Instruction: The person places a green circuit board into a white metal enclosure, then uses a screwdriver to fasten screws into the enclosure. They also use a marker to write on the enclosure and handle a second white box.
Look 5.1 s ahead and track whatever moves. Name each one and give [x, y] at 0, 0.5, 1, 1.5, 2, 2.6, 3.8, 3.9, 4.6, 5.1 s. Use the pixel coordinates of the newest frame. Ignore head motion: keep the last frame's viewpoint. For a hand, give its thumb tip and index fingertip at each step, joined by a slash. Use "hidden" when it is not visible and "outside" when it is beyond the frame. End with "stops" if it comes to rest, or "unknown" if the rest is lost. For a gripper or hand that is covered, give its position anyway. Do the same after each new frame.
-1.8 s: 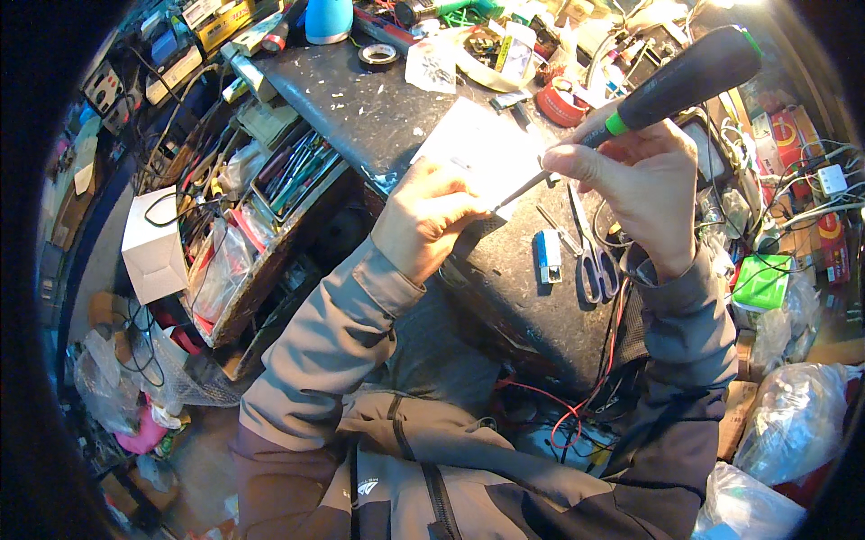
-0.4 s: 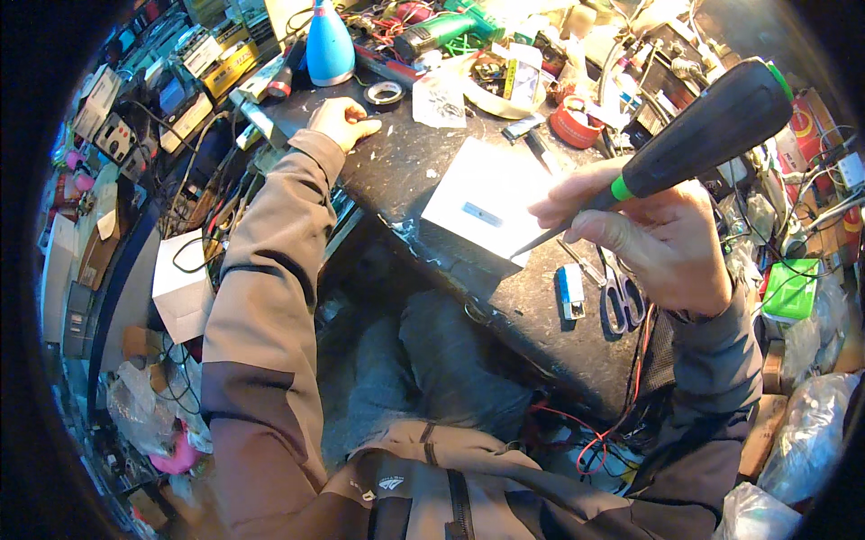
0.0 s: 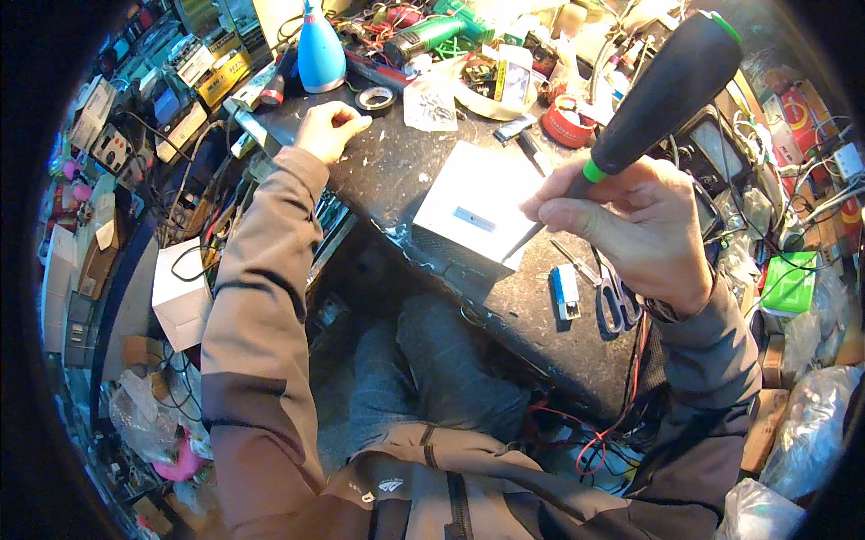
black and green screwdriver: [619, 146] [700, 86] [694, 95] [664, 56] [564, 38] [528, 36] [512, 32] stops
small screw: hidden [453, 192] [459, 197] [498, 145] [470, 150] [467, 153] [466, 147] [467, 148] [467, 146] [471, 142]
left hand: [368, 123]/[360, 126] [445, 200]/[440, 173] [448, 208]/[445, 175] [454, 142]/[444, 100] [454, 155]/[458, 136] [456, 154]/[462, 138] [462, 154]/[467, 140] [463, 154]/[468, 139] [376, 122]/[369, 123] [376, 122]/[363, 125]
right hand: [550, 214]/[540, 193] [661, 92]/[617, 61] [643, 113]/[598, 74] [619, 73]/[578, 43] [537, 62]/[518, 48] [505, 66]/[489, 57] [483, 64]/[482, 46] [486, 63]/[487, 35] [489, 64]/[492, 35] [477, 74]/[464, 48]

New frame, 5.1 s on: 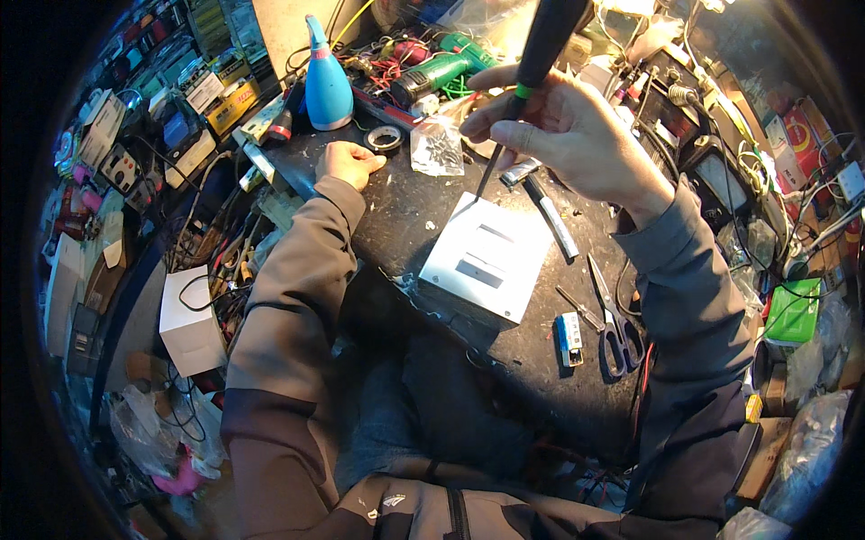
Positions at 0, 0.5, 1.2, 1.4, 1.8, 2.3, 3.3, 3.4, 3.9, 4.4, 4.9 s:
black and green screwdriver: [524, 86] [518, 83] [526, 73] [567, 59] [606, 64] [659, 80] [620, 135] [619, 140] [604, 132] [616, 134] [616, 135]
white metal enclosure: [484, 263] [484, 263] [484, 263] [484, 263] [484, 263] [484, 263] [483, 282] [484, 283] [485, 285] [490, 282] [500, 275]
small screw: hidden hidden [460, 193] [466, 198] [473, 204] [499, 207] [551, 239] [553, 241] [544, 237] [545, 240] [539, 233]
left hand: [383, 161]/[370, 163] [377, 159]/[374, 154] [454, 200]/[446, 181] [464, 208]/[455, 186] [467, 212]/[462, 188] [490, 214]/[482, 188] [521, 233]/[530, 209] [522, 233]/[533, 209] [519, 232]/[530, 207] [521, 230]/[532, 208] [514, 225]/[536, 207]
right hand: [483, 131]/[470, 100] [482, 115]/[476, 103] [498, 103]/[487, 86] [540, 94]/[515, 68] [578, 96]/[542, 70] [627, 108]/[592, 75] [595, 162]/[579, 145] [596, 170]/[578, 149] [568, 175]/[568, 153] [582, 176]/[568, 140] [576, 165]/[573, 140]

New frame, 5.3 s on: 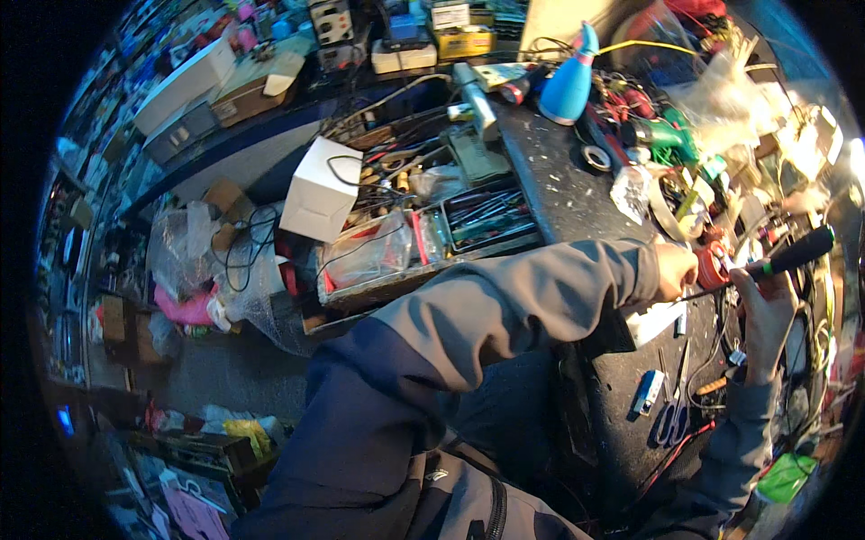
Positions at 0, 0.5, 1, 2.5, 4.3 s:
white metal enclosure: [649, 319] [637, 316] [624, 313] [632, 297] [619, 258]
blue marker: [681, 321] [681, 321] [681, 321] [691, 275] [687, 259]
black marker cap: [687, 270] [687, 270] [687, 270] hidden [581, 257]
left hand: [677, 292]/[686, 284] [662, 290]/[679, 284] [661, 290]/[676, 277] [538, 363]/[549, 303] [608, 320]/[588, 229]
right hand: [740, 272]/[746, 268] [733, 273]/[736, 250] [738, 264]/[741, 243] [696, 309]/[694, 311] [667, 254]/[662, 253]

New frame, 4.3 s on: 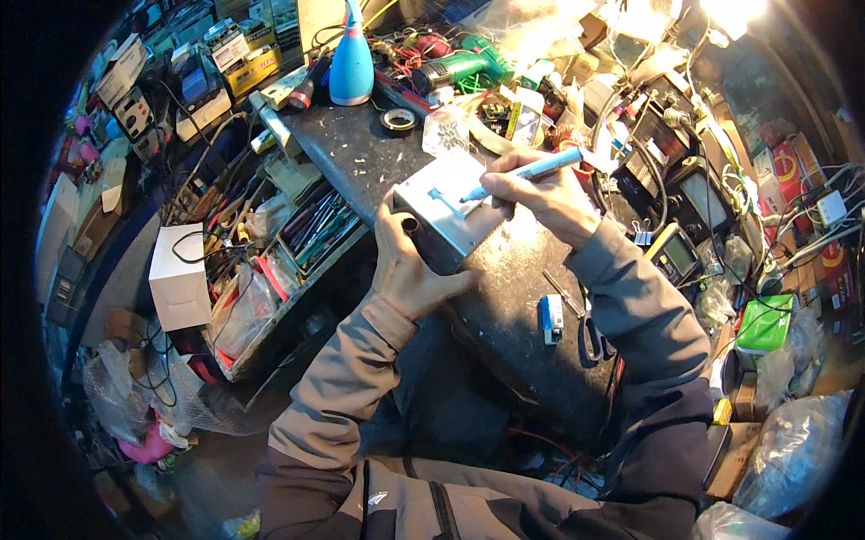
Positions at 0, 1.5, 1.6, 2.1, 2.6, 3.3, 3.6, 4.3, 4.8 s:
white metal enclosure: [450, 207] [457, 209] [457, 210] [457, 207] [442, 204] [441, 215] [441, 215] [433, 209] [447, 196]
blue marker: [527, 173] [533, 170] [532, 173] [534, 172] [537, 196] [521, 287] [583, 166] hidden hidden
black marker cap: [409, 225] [417, 231] [416, 231] [416, 231] [413, 241] [462, 326] [509, 242] hidden hidden
white cardboard box: [180, 275] [180, 275] [180, 275] [180, 275] [180, 275] [180, 275] [180, 275] [180, 282] [154, 272]
left hand: [471, 271]/[402, 196] [462, 265]/[422, 212] [461, 264]/[422, 213] [460, 265]/[421, 214] [468, 277]/[410, 224] [481, 349]/[492, 299] [352, 332]/[302, 269] [162, 281]/[182, 286] [161, 291]/[173, 286]
right hand: [492, 180]/[490, 182] [496, 175]/[495, 180] [495, 177]/[495, 182] [498, 178]/[499, 181] [473, 225]/[478, 216] [451, 360]/[451, 324] [533, 223]/[532, 208] [451, 241]/[494, 139] [473, 195]/[497, 140]

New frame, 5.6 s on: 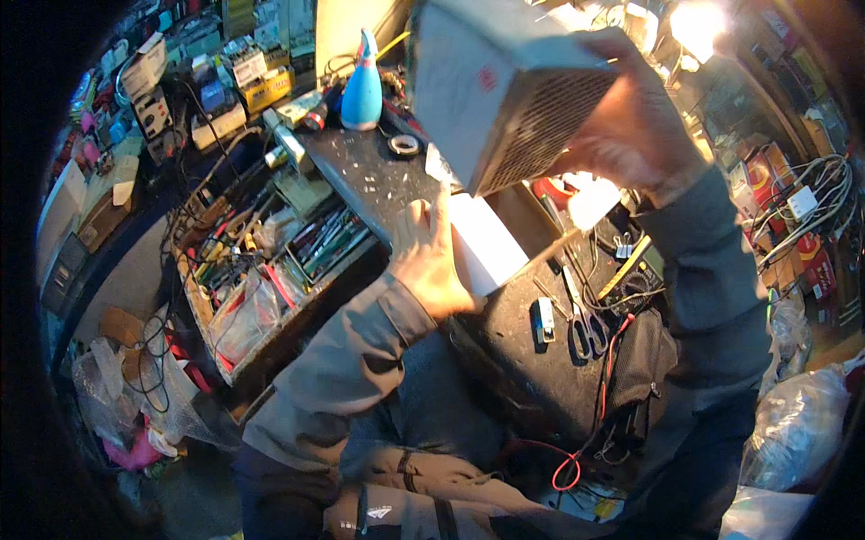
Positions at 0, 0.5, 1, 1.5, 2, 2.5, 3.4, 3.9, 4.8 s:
white metal enclosure: [503, 88] [484, 164] [519, 168] [557, 176] [546, 207] [549, 238] [529, 237] hidden hidden
white cardboard box: [503, 236] [529, 263] [557, 275] [557, 271] [540, 276] [535, 290] [534, 262] [507, 247] [510, 242]
left hand: [472, 290]/[437, 179] [502, 292]/[466, 211] [520, 277]/[501, 251] [498, 282]/[485, 267] [485, 288]/[486, 276] [482, 284]/[481, 277] [521, 255]/[529, 185] [523, 303]/[468, 228] [499, 319]/[486, 211]
right hand: [584, 49]/[506, 81] [520, 106]/[485, 143] [567, 151]/[534, 168] [609, 164]/[563, 147] [593, 218]/[569, 170] [592, 269]/[576, 204] [658, 162]/[636, 165] [514, 267]/[520, 208] [501, 294]/[506, 227]

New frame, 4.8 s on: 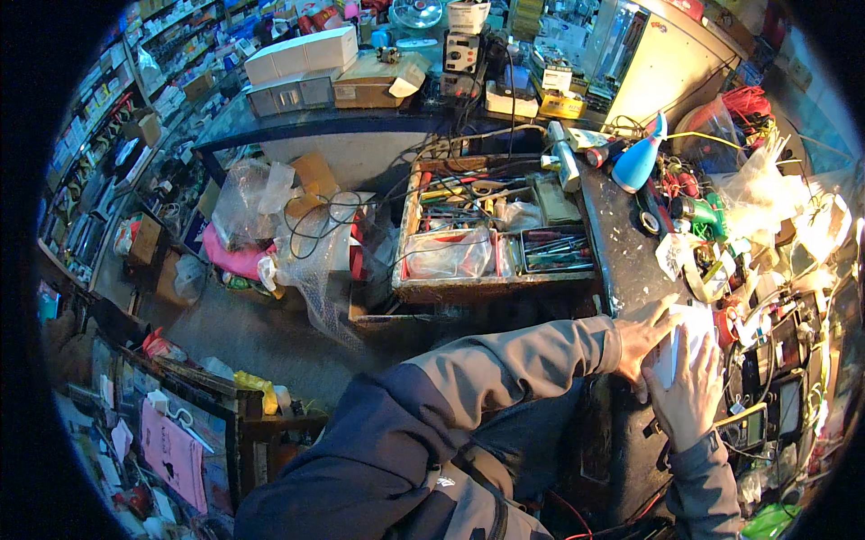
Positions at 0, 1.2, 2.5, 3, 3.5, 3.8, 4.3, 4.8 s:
white cardboard box: [683, 340] [304, 308] [208, 141] [232, 110] [240, 94] stops
vented metal enclosure with green terminals: [316, 90] [316, 90] [316, 90] [316, 90] [317, 87] [317, 88] [305, 73] [323, 65]
left hand: [636, 392]/[682, 307] [393, 331]/[274, 269] [211, 138]/[173, 156] [225, 124]/[202, 111] [291, 94]/[284, 74] [291, 98]/[286, 75] [286, 94]/[281, 79] [280, 111]/[281, 77]
right hand: [655, 372]/[690, 325] [356, 324]/[361, 227] [318, 175]/[308, 169] [312, 86]/[324, 64] [311, 100]/[323, 74] [313, 99]/[325, 76] [312, 80]/[315, 61] [315, 59]/[322, 50]

